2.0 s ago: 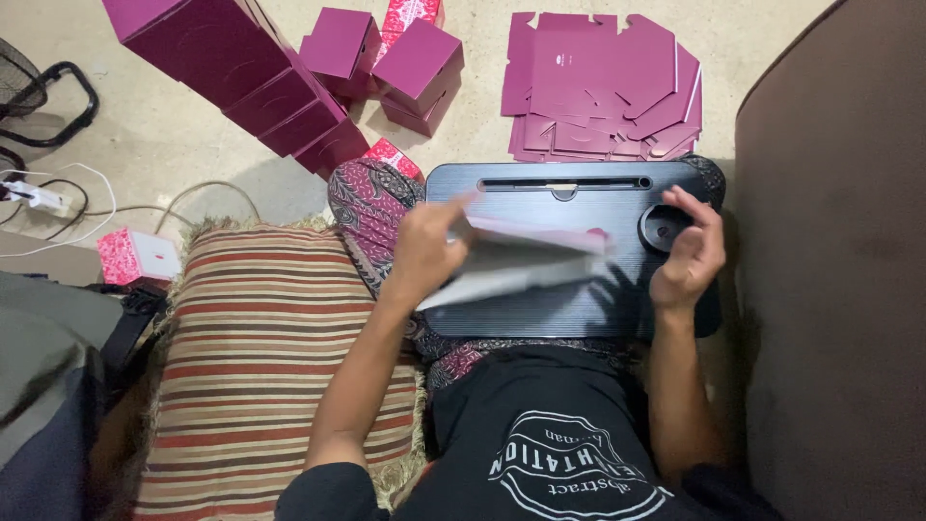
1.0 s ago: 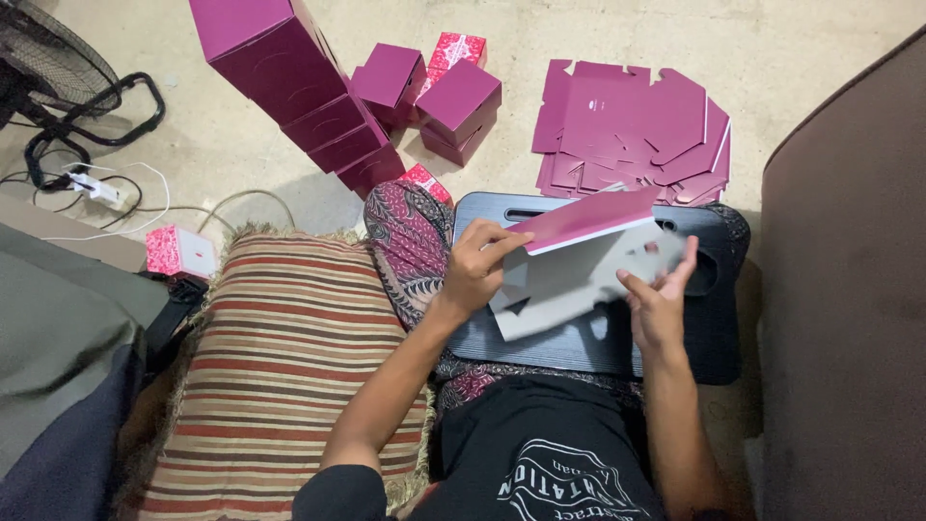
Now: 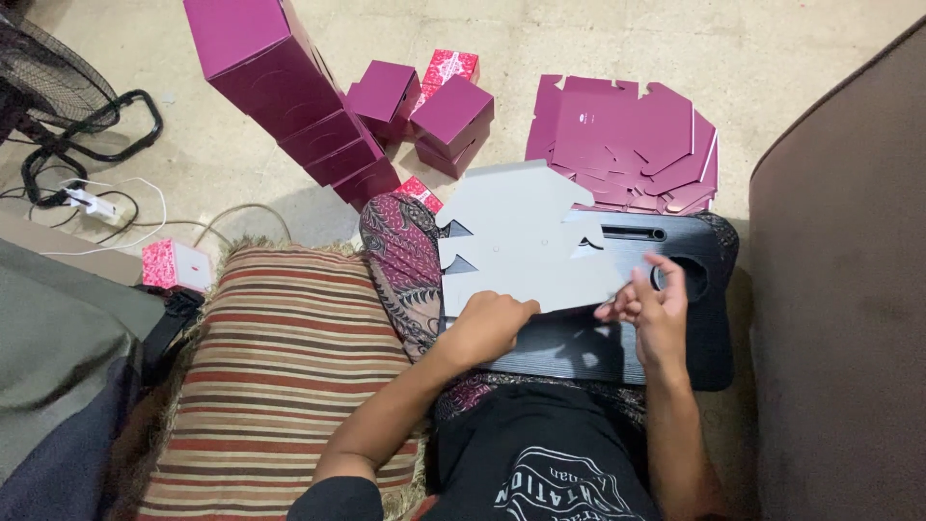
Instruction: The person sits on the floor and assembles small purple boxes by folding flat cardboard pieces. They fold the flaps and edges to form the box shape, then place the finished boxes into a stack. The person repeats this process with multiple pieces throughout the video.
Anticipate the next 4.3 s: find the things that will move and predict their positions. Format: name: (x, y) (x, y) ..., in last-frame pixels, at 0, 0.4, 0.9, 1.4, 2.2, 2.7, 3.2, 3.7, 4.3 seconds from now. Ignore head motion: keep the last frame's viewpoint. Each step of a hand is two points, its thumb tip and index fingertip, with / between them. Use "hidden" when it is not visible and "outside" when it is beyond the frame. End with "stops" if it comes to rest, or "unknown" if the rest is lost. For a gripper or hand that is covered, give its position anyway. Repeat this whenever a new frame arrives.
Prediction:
purple cardboard folding box: (524, 243) (528, 241) (530, 243) (527, 244) (508, 270) (478, 286) (480, 307) stops
left hand: (523, 327)/(533, 312) (528, 318)/(529, 295) (529, 337)/(538, 273) (527, 338)/(528, 268) (558, 379)/(574, 358) (547, 353)/(558, 318) (528, 282)/(540, 225) (536, 276)/(550, 222) (495, 284)/(517, 277)
right hand: (636, 275)/(646, 260) (543, 307)/(544, 289) (529, 318)/(534, 282) (574, 316)/(595, 259) (603, 309)/(606, 305) (594, 269)/(576, 259) (569, 285)/(556, 257) (542, 302)/(565, 258) (513, 285)/(531, 257)

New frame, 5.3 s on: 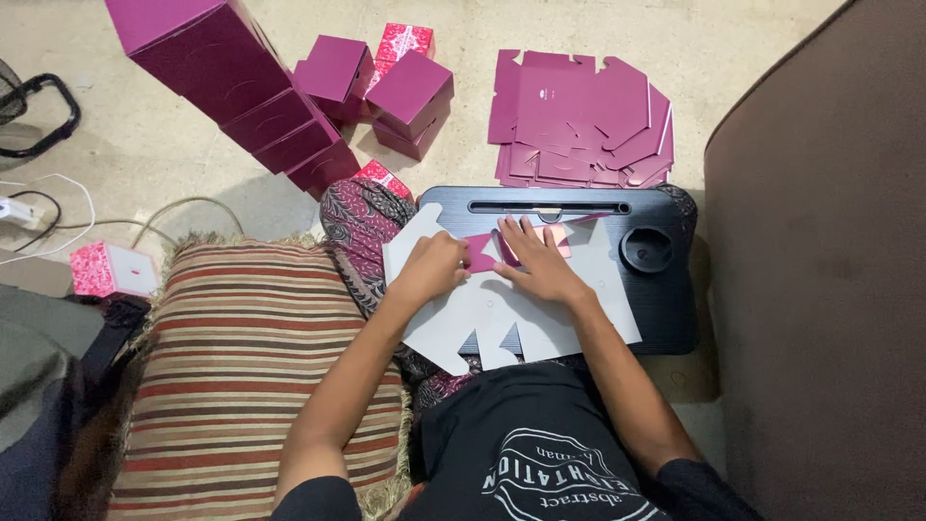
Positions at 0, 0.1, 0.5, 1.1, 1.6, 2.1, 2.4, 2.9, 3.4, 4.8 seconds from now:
purple cardboard folding box: (503, 292) (504, 292) (511, 291) (534, 293) (533, 287) (538, 282) (523, 284) (517, 282) (518, 283) (485, 274)
left hand: (465, 277)/(466, 266) (461, 276)/(464, 264) (444, 262)/(427, 205) (454, 355)/(462, 279) (463, 351)/(466, 287) (455, 316)/(468, 284) (428, 310)/(446, 279) (440, 311)/(449, 254) (490, 348)/(505, 294) (518, 334)/(499, 317)
right hand: (489, 272)/(496, 225) (482, 271)/(490, 225) (462, 278)/(458, 245) (479, 279)/(463, 244) (477, 272)/(471, 244) (468, 318)/(471, 251) (501, 377)/(484, 310) (496, 317)/(490, 303) (497, 302)/(500, 257) (535, 364)/(527, 302)

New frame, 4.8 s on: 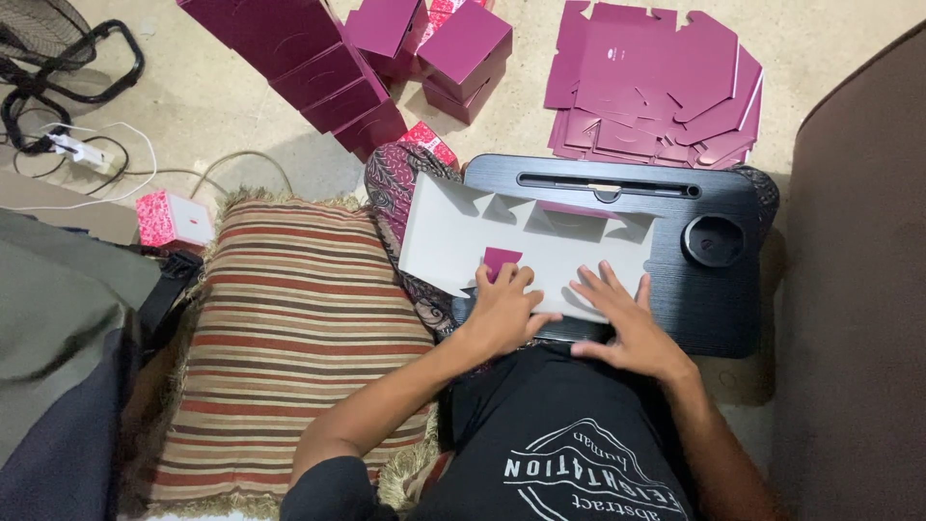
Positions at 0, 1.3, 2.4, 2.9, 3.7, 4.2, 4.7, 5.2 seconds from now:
purple cardboard folding box: (528, 253) (513, 248) (533, 224) (551, 270) (569, 252) (598, 254) (575, 244) (574, 226)
left hand: (557, 320)/(538, 299) (533, 275)/(531, 258) (575, 252)/(577, 233) (579, 288)/(595, 242) (555, 294)/(560, 273) (568, 244)/(557, 200) (557, 229)/(527, 175) (588, 254)/(569, 207)
right hand: (572, 352)/(570, 287) (617, 357)/(600, 282) (621, 253)/(635, 251) (623, 261)/(640, 243) (646, 266)/(636, 270) (647, 268)/(635, 275) (634, 270)/(628, 278) (630, 263)/(626, 270)

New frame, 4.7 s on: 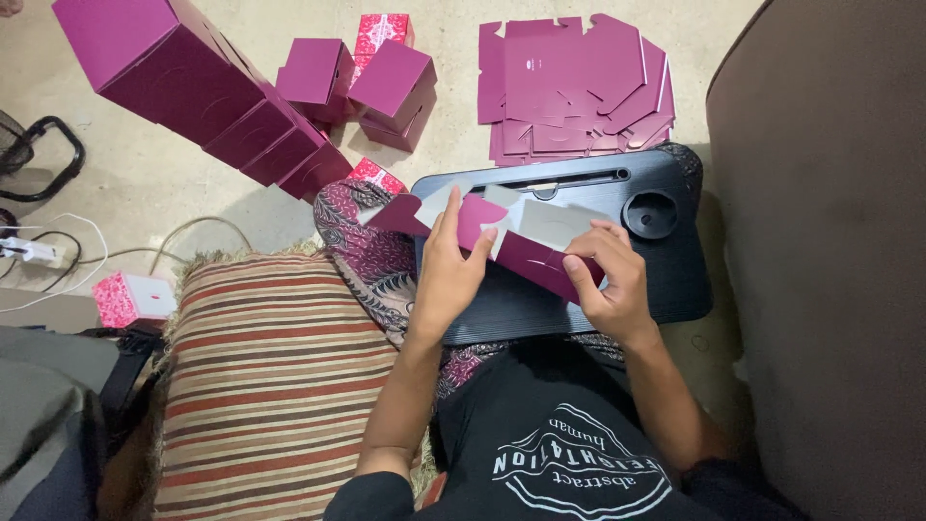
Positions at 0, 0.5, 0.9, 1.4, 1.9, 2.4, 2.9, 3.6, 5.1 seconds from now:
purple cardboard folding box: (509, 239) (506, 223) (523, 217) (535, 206) (480, 198) (507, 226) (514, 238) (505, 232) (514, 223)
left hand: (490, 229)/(454, 185) (524, 246)/(497, 207) (533, 272)/(532, 231) (538, 277)/(531, 230) (480, 225)/(466, 178) (452, 237)/(475, 219) (453, 241)/(474, 232) (451, 231)/(463, 225) (540, 290)/(536, 275)
right hand: (566, 252)/(563, 260) (564, 246)/(563, 254) (554, 258)/(554, 265) (543, 251)/(543, 251) (480, 346)/(459, 308) (552, 266)/(537, 249) (546, 271)/(546, 239) (558, 254)/(595, 254) (548, 257)/(551, 254)

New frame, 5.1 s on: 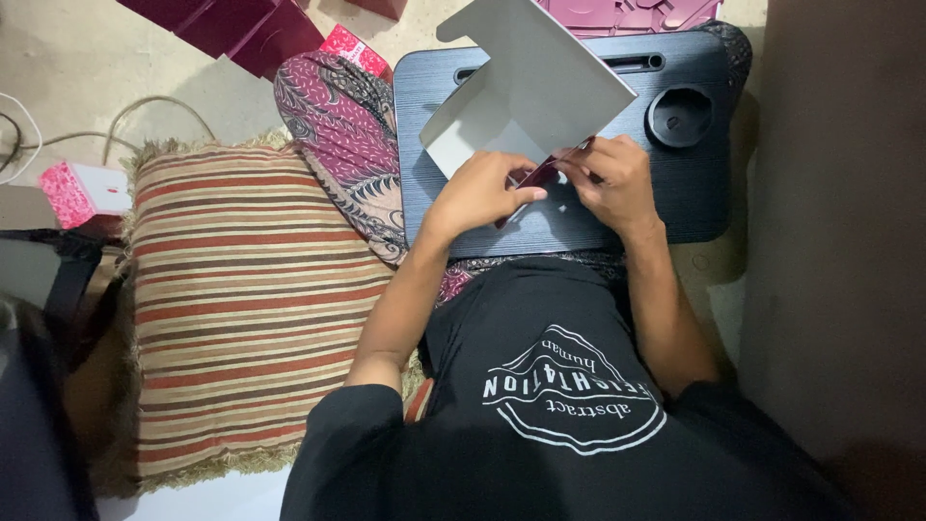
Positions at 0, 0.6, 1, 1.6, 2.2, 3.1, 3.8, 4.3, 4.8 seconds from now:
purple cardboard folding box: (518, 116) (518, 118) (511, 111) (549, 96) (555, 133) (488, 176) (508, 166) (535, 197) (540, 207)
left hand: (542, 201)/(539, 182) (510, 193)/(510, 194) (511, 179)/(517, 182) (536, 180)/(525, 158) (547, 170)/(541, 146) (457, 151)/(443, 142) (468, 121)/(471, 112) (473, 127)/(497, 119) (507, 165)/(496, 167)
right hand: (555, 160)/(559, 157) (548, 163)/(549, 165) (545, 170)/(544, 175) (567, 153)/(575, 151) (580, 169)/(588, 170) (543, 194)/(566, 187) (553, 182)/(591, 122) (617, 145)/(624, 117) (613, 164)/(609, 169)

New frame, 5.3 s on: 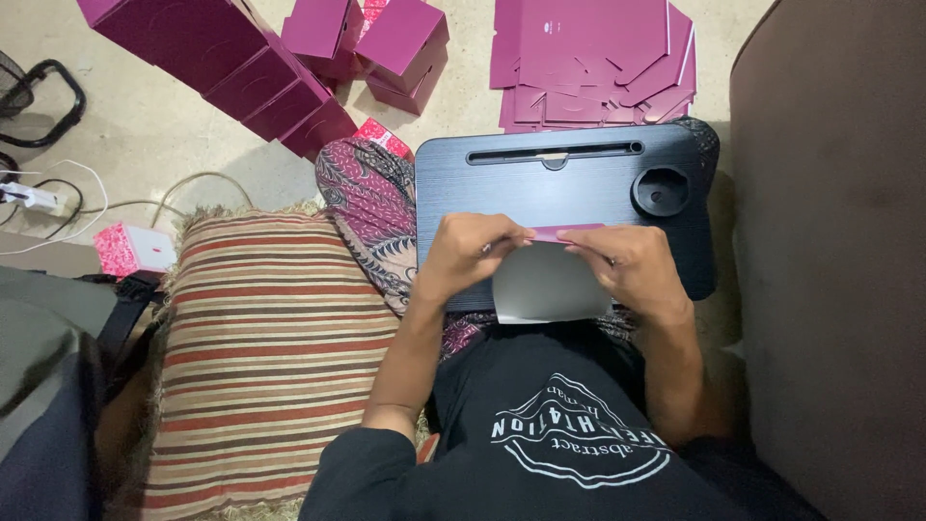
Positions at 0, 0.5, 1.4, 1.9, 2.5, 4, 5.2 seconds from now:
purple cardboard folding box: (550, 272) (539, 264) (536, 255) (529, 252) (530, 254) (530, 194) outside
left hand: (525, 239)/(523, 245) (495, 220)/(494, 197) (495, 249)/(495, 204) (486, 239)/(490, 197) (489, 247)/(492, 207) (500, 244)/(489, 181) (418, 37)/outside
right hand: (573, 247)/(559, 239) (604, 261)/(594, 204) (591, 242)/(592, 200) (594, 243)/(591, 194) (586, 245)/(583, 201) (570, 226)/(579, 192) (475, 114)/(469, 105)

